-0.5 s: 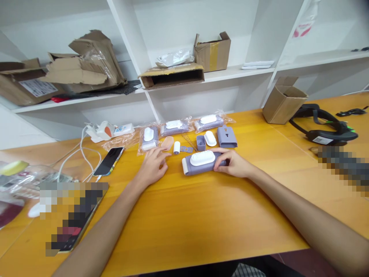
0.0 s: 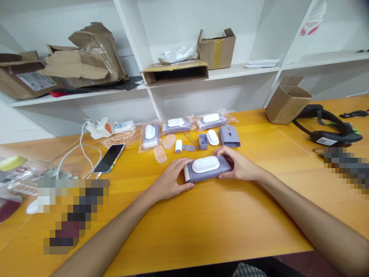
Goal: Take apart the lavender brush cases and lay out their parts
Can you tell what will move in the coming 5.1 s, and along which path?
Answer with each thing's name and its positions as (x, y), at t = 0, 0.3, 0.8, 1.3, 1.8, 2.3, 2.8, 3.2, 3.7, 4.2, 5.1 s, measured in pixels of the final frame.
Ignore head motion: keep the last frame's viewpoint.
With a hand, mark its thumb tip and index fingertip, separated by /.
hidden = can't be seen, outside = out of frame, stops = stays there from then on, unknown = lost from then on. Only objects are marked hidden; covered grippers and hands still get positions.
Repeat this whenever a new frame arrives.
left hand: (193, 185)/(195, 161) (191, 181)/(191, 161) (188, 182)/(188, 163) (185, 180)/(191, 161) (186, 180)/(192, 162) (184, 181)/(191, 162) (184, 182)/(193, 165) (184, 177)/(190, 163) (189, 182)/(190, 162) (190, 183)/(188, 166) (189, 187)/(193, 164)

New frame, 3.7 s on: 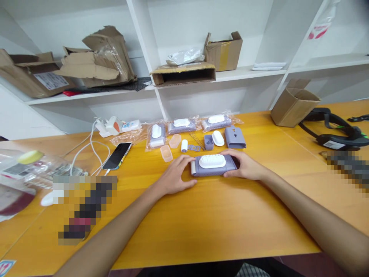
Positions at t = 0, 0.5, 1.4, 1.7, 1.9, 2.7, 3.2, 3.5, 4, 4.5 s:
small white roller: (193, 167) (192, 171) (194, 176) (194, 176) (195, 176) (195, 174) (195, 175) (195, 175) (192, 175) (187, 164)
left hand: (195, 180)/(196, 161) (196, 181)/(194, 165) (195, 185)/(200, 164) (194, 183)/(202, 164) (195, 183)/(203, 164) (193, 181)/(194, 173) (193, 184)/(196, 174) (193, 184)/(194, 177) (187, 183)/(195, 179) (183, 172)/(189, 166)

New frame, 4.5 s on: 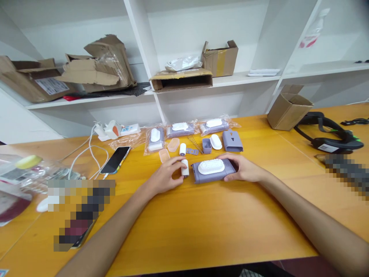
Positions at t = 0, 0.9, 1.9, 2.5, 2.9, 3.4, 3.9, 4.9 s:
lavender case with white brush: (212, 170) (212, 170) (211, 173) (211, 173) (211, 173) (212, 176) (215, 181) (215, 177)
small white roller: (185, 168) (181, 157) stops
lavender end cap: (230, 167) (229, 167) (230, 171) (230, 171) (230, 171) (231, 172) (233, 173) (234, 176)
left hand: (181, 176)/(187, 170) (179, 165)/(185, 159) (189, 181)/(189, 166) (190, 180)/(190, 166) (190, 181)/(190, 165) (190, 177)/(191, 179) (198, 191)/(194, 192) (198, 191)/(200, 190)
right hand: (224, 181)/(216, 161) (222, 181)/(216, 162) (234, 173)/(227, 160) (233, 172)/(228, 157) (233, 173)/(228, 158) (234, 174)/(227, 164) (236, 169)/(226, 163) (228, 189)/(224, 167)

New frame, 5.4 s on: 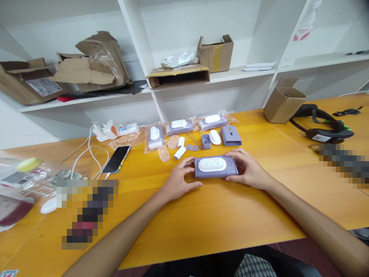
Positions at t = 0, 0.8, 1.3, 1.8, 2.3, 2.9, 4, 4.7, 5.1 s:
lavender case with white brush: (214, 166) (213, 165) (215, 165) (214, 163) (215, 169) (215, 169) (217, 176) (214, 172) (215, 170)
lavender end cap: (233, 165) (233, 162) (234, 164) (234, 163) (235, 167) (235, 168) (238, 175) (234, 170) (235, 168)
left hand: (202, 185)/(200, 176) (201, 181)/(197, 173) (201, 180)/(196, 172) (202, 180)/(200, 167) (203, 184)/(199, 174) (203, 185)/(198, 176) (203, 195)/(198, 184) (202, 191)/(198, 181) (203, 188)/(197, 179)
right hand: (226, 179)/(224, 158) (230, 158)/(229, 154) (230, 161)/(230, 156) (231, 162)/(230, 156) (232, 167)/(230, 158) (231, 168)/(227, 159) (235, 177)/(228, 165) (229, 170)/(226, 164) (230, 166)/(226, 159)

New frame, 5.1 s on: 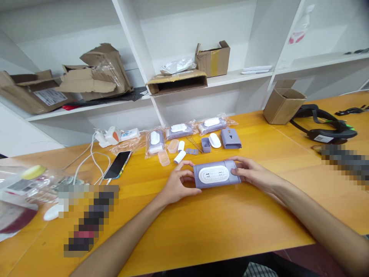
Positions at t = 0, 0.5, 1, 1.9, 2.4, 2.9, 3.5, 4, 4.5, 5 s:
lavender case with white brush: (215, 174) (215, 175) (215, 175) (214, 178) (210, 171) (203, 167) (207, 173) (209, 176) (201, 164) (202, 167)
lavender end cap: (235, 172) (236, 171) (235, 172) (238, 174) (246, 161) (247, 157) (237, 155) (225, 156) (214, 156) (214, 156)
long metal spring: hidden hidden hidden hidden (229, 167) (224, 172) (227, 179) (230, 180) (225, 167) (233, 155)
left hand: (203, 193)/(197, 184) (202, 194)/(197, 184) (202, 194)/(197, 185) (202, 197)/(199, 186) (199, 191)/(189, 178) (193, 183)/(183, 164) (197, 189)/(192, 165) (199, 192)/(194, 168) (191, 181)/(186, 158) (190, 182)/(187, 159)
right hand: (230, 170)/(226, 162) (231, 173)/(227, 160) (231, 174)/(226, 164) (236, 176)/(232, 164) (245, 160)/(243, 152) (247, 153)/(249, 146) (236, 159)/(239, 152) (231, 159)/(234, 162) (227, 175)/(224, 167) (241, 155)/(238, 155)

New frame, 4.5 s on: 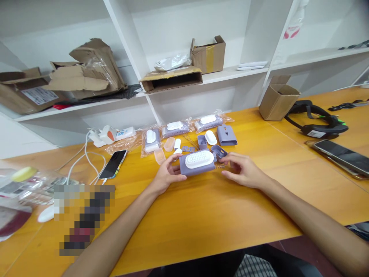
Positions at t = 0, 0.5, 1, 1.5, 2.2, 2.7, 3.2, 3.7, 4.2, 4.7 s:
lavender case with white brush: (197, 162) (198, 165) (204, 177) (216, 196) stops
long metal spring: (220, 165) (228, 152) (234, 141) (223, 151) (206, 169) (204, 170) (205, 171) (207, 164) (205, 163) (203, 164)
small lavender plate: hidden hidden (217, 139) (205, 152) (194, 175) (191, 174) (191, 174) (188, 168) (186, 160) (188, 156)
left hand: (186, 179)/(181, 157) (186, 180)/(182, 157) (191, 193)/(189, 169) (200, 198)/(201, 186) (196, 181)/(194, 175) (192, 180)/(192, 171) (194, 181)/(192, 173) (193, 178)/(190, 173) (191, 175)/(193, 166) (191, 177)/(195, 171)
right hand: (222, 172)/(219, 165) (236, 152)/(233, 152) (245, 143)/(245, 142) (240, 146)/(241, 146) (222, 169)/(216, 165) (221, 172)/(215, 170) (222, 171)/(214, 168) (220, 171)/(220, 167) (217, 171)/(211, 167) (219, 169)/(208, 164)

